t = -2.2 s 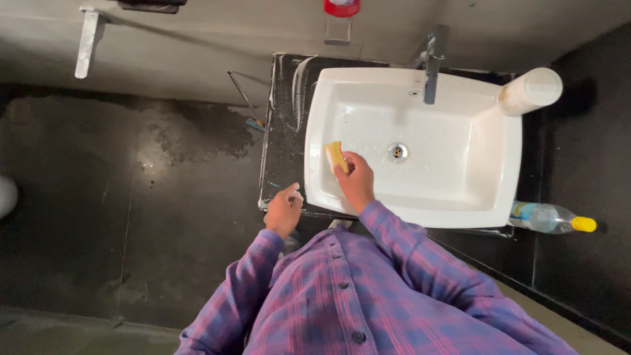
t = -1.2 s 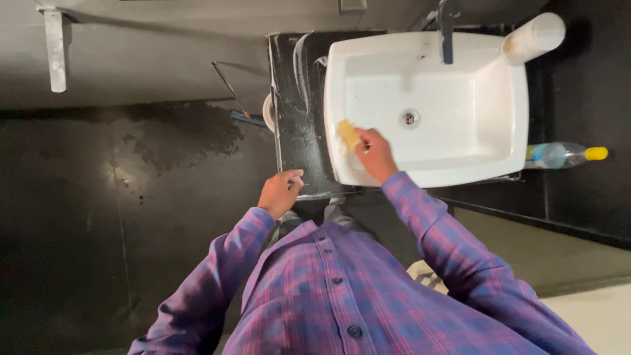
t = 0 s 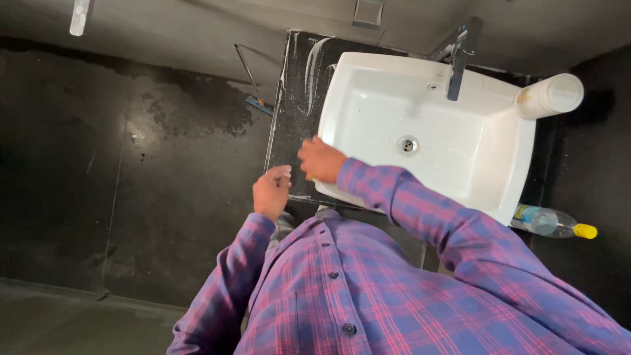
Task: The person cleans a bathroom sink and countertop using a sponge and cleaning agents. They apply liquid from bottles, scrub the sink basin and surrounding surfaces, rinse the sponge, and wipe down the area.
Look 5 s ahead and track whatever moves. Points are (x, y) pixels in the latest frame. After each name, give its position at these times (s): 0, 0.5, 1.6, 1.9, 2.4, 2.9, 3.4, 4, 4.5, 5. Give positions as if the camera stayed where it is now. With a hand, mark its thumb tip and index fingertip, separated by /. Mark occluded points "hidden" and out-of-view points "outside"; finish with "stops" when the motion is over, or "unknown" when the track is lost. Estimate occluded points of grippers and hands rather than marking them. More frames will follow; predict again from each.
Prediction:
yellow and orange sponge: (310, 170) (332, 143) (348, 83) (403, 51) (338, 88) (485, 68) (380, 52) (377, 70) (352, 137) (361, 145)
left hand: (285, 175)/(288, 168) (296, 173)/(298, 164) (330, 155)/(343, 128) (329, 152)/(342, 124) (333, 150)/(339, 117) (331, 153)/(335, 116) (334, 157)/(332, 119) (337, 156)/(324, 157) (333, 160)/(325, 119) (328, 153)/(337, 113)
right hand: (312, 175)/(311, 170) (348, 144)/(333, 141) (351, 95)/(346, 88) (398, 61)/(396, 50) (341, 95)/(337, 99) (458, 96)/(490, 72) (385, 73)/(376, 58) (392, 84)/(381, 71) (353, 150)/(354, 147) (367, 153)/(362, 150)

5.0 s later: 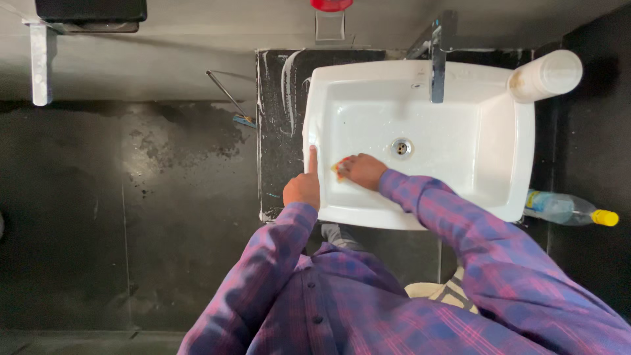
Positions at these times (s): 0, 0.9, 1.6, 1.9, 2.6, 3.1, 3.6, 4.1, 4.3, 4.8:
yellow and orange sponge: (342, 169) (364, 119) (337, 134) (443, 123) (409, 126) (394, 132) (447, 152) (354, 144) (340, 184) (354, 124)
right hand: (349, 175)/(344, 173) (373, 129)/(367, 124) (347, 142)/(345, 137) (438, 138)/(437, 123) (409, 143)/(405, 131) (386, 163)/(387, 143) (437, 167)/(434, 157) (359, 168)/(352, 154) (355, 198)/(345, 194) (360, 146)/(354, 132)

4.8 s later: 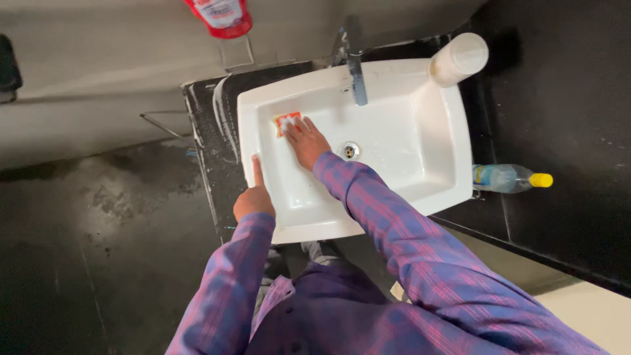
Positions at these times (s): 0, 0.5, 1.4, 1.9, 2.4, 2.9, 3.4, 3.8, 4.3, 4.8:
yellow and orange sponge: (288, 123) (401, 111) (293, 216) (280, 229) (341, 201) (358, 207) (285, 222) (269, 206) (250, 135) (273, 232)
left hand: (262, 201)/(250, 155) (258, 206)/(245, 158) (249, 216)/(234, 169) (257, 230)/(237, 172) (256, 228)/(256, 212) (252, 243)/(262, 219) (276, 232)/(278, 217) (255, 231)/(255, 221) (249, 237)/(248, 227) (249, 234)/(251, 223)
right hand: (300, 143)/(290, 130) (400, 129)/(398, 117) (300, 219)/(305, 217) (284, 235)/(286, 236) (342, 214)/(334, 205) (356, 217)/(351, 206) (298, 234)/(285, 224) (276, 228)/(277, 219) (249, 163)/(248, 136) (272, 263)/(270, 239)

